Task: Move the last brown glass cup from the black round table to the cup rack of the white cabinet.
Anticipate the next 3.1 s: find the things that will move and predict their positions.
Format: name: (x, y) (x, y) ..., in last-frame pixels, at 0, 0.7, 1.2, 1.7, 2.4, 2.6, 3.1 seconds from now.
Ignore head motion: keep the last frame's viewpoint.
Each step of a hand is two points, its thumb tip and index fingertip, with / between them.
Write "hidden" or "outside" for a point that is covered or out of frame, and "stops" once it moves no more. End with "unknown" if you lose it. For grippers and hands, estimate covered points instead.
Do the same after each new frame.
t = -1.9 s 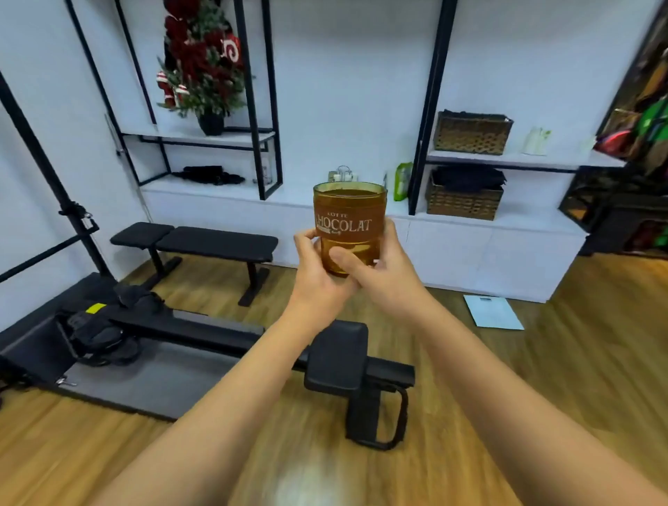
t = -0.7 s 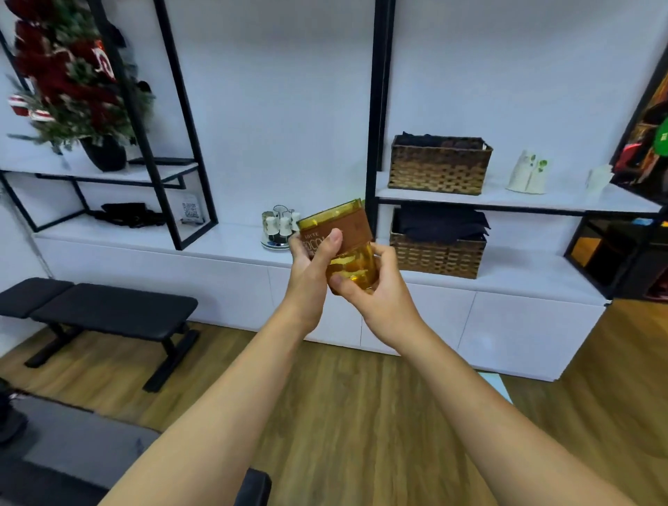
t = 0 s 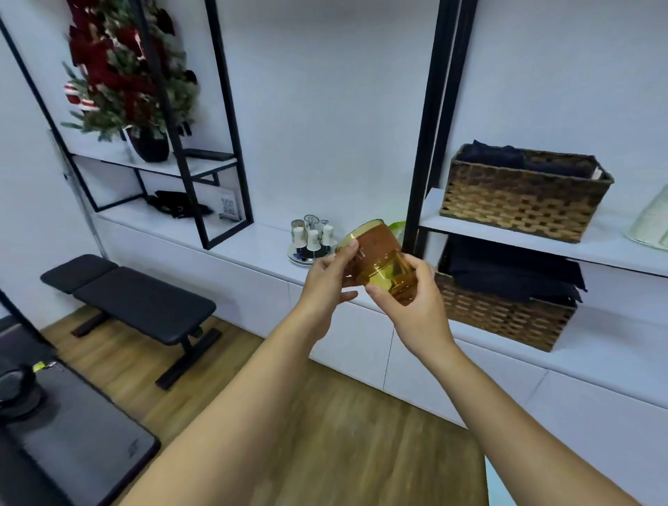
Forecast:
brown glass cup: (379, 261) (333, 166) (325, 161) (321, 181) (324, 205) (325, 210) (324, 216)
left hand: (358, 241)/(354, 258) (317, 169)/(314, 153) (320, 173)/(313, 152) (321, 188)/(318, 179) (323, 209)/(325, 202) (323, 215)/(324, 208) (322, 210)/(323, 215)
right hand: (366, 284)/(395, 254) (327, 175)/(346, 169) (322, 161)/(333, 152) (316, 183)/(323, 173) (319, 206)/(327, 198) (320, 212)/(327, 204) (320, 221)/(327, 214)

